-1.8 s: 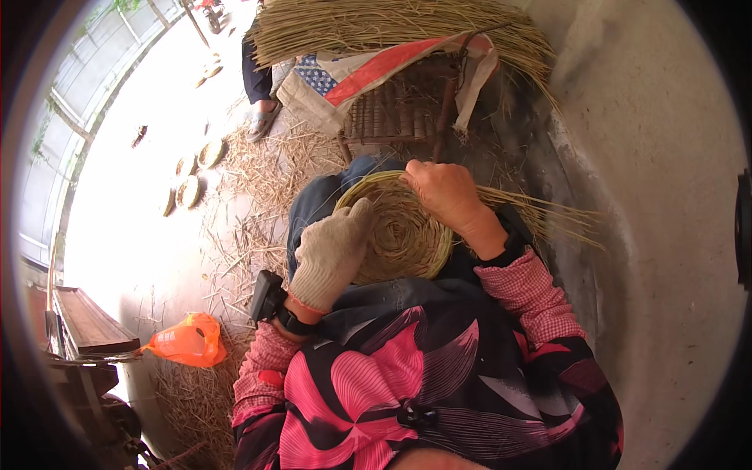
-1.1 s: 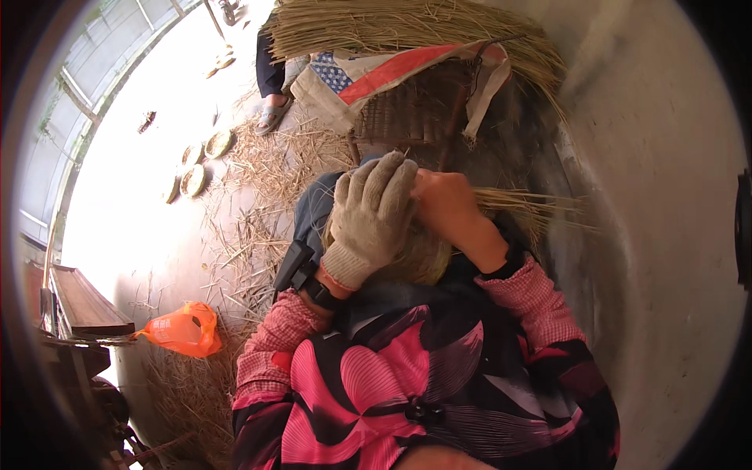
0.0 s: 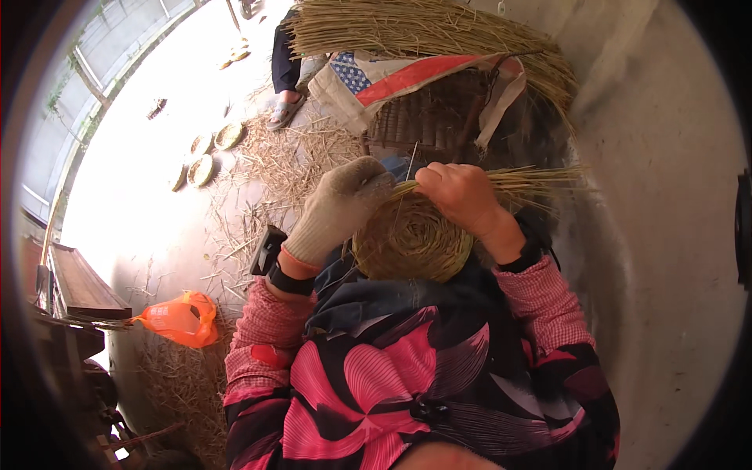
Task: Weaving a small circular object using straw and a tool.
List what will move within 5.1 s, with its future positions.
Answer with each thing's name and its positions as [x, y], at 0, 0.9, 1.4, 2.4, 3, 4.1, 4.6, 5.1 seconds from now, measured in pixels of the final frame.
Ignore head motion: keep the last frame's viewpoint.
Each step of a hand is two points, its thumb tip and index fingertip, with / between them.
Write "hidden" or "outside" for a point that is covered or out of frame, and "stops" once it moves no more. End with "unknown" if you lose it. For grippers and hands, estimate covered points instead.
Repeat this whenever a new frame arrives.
coiled straw basket with loose straw ends: [412, 233] [410, 235] [404, 238] [592, 162] [559, 133] [401, 237] stops
long metal needle: [404, 190] [402, 193] [384, 168] hidden hidden hidden hidden hidden
left hand: [386, 186]/[383, 182] [342, 172]/[343, 153] [384, 148]/[379, 137] [222, 224]/[220, 225] [223, 204]/[228, 196] [293, 149]/[296, 169] [334, 199]/[343, 213] [244, 225]/[243, 226]
right hand: [416, 191]/[427, 182] [403, 198]/[426, 188] [396, 210]/[418, 198] [574, 138]/[545, 130] [528, 112]/[488, 102] [400, 196]/[403, 184] [420, 194]/[433, 191] [415, 189]/[427, 189]

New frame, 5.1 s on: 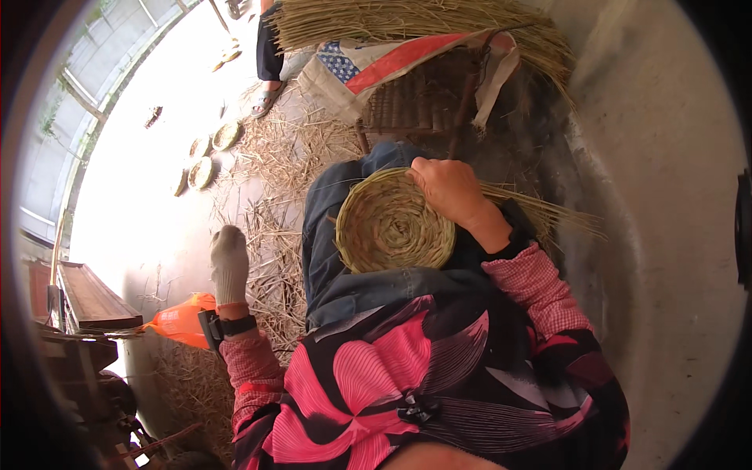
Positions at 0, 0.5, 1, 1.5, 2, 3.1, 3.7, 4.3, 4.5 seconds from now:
coiled straw basket with loose straw ends: [395, 222] [395, 221] [395, 221] [396, 221] [398, 229] [388, 222] [392, 228] [476, 153] [558, 138]
left hand: [241, 224]/[241, 225] [358, 215]/[351, 207] [357, 212]/[354, 205] [373, 213]/[370, 197] [421, 197]/[418, 150] [375, 247]/[377, 230] [365, 160]/[366, 151] [285, 195]/[281, 192] [227, 233]/[225, 235]
right hand: [409, 174]/[422, 174] [406, 174]/[418, 174] [403, 176]/[418, 175] [404, 176]/[419, 176] [407, 189]/[415, 180] [386, 189]/[408, 175] [382, 194]/[401, 178] [468, 129]/[464, 119] [538, 138]/[521, 112]

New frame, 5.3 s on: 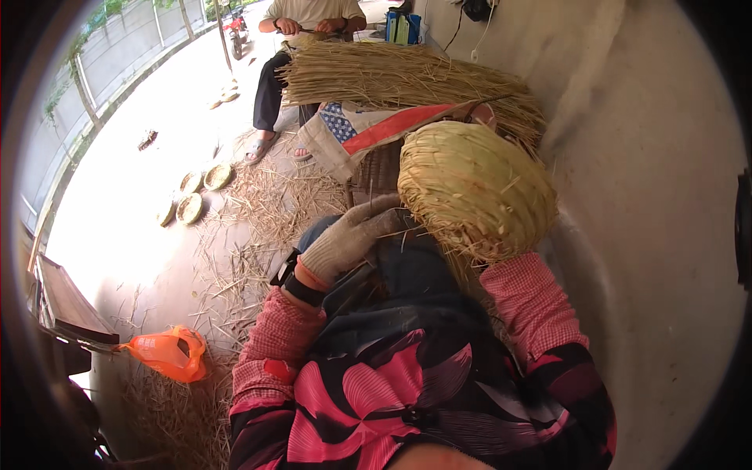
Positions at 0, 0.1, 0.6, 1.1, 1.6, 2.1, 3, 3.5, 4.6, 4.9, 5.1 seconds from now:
coiled straw basket with loose straw ends: [476, 190] [441, 219] [385, 268] [383, 272] [384, 269] [383, 269] [381, 271] [362, 280] [367, 277] stops
left hand: [377, 211]/[385, 196] [369, 204]/[379, 204] [322, 222]/[318, 225] [301, 231]/[297, 245] [254, 245]/[262, 256] [257, 279]/[263, 268] [350, 259]/[338, 224] [278, 199]/[273, 175] [340, 227]/[344, 222] [343, 227]/[346, 224] [348, 225]/[349, 223]
right hand: [438, 169]/[417, 177] [425, 180]/[413, 188] [379, 229]/[388, 218] [384, 235]/[390, 227] [394, 231]/[407, 229] [395, 228]/[407, 227] [379, 238]/[390, 236] [366, 241]/[371, 238] [375, 239]/[380, 238] stops

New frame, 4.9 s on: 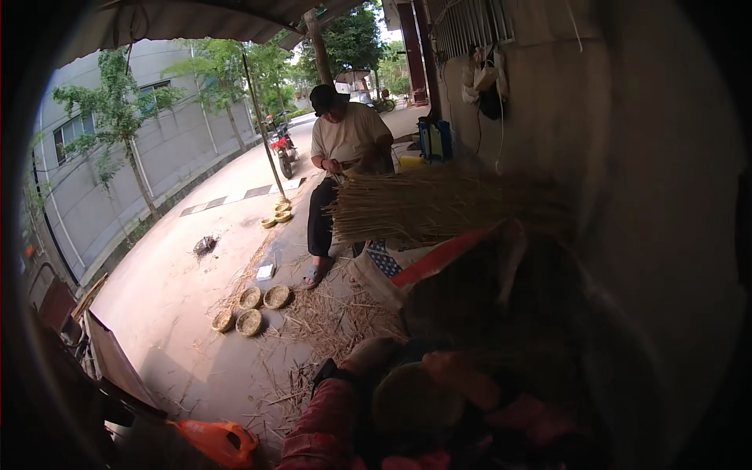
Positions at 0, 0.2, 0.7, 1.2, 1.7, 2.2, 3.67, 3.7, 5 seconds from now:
left hand: [395, 355]/[397, 352] [399, 354]/[400, 351] [402, 352]/[401, 351] [400, 354]/[398, 354] [404, 353]/[404, 352] [400, 354]/[399, 353] [403, 351]/[402, 349] [403, 351]/[402, 349] [412, 350]/[410, 349]

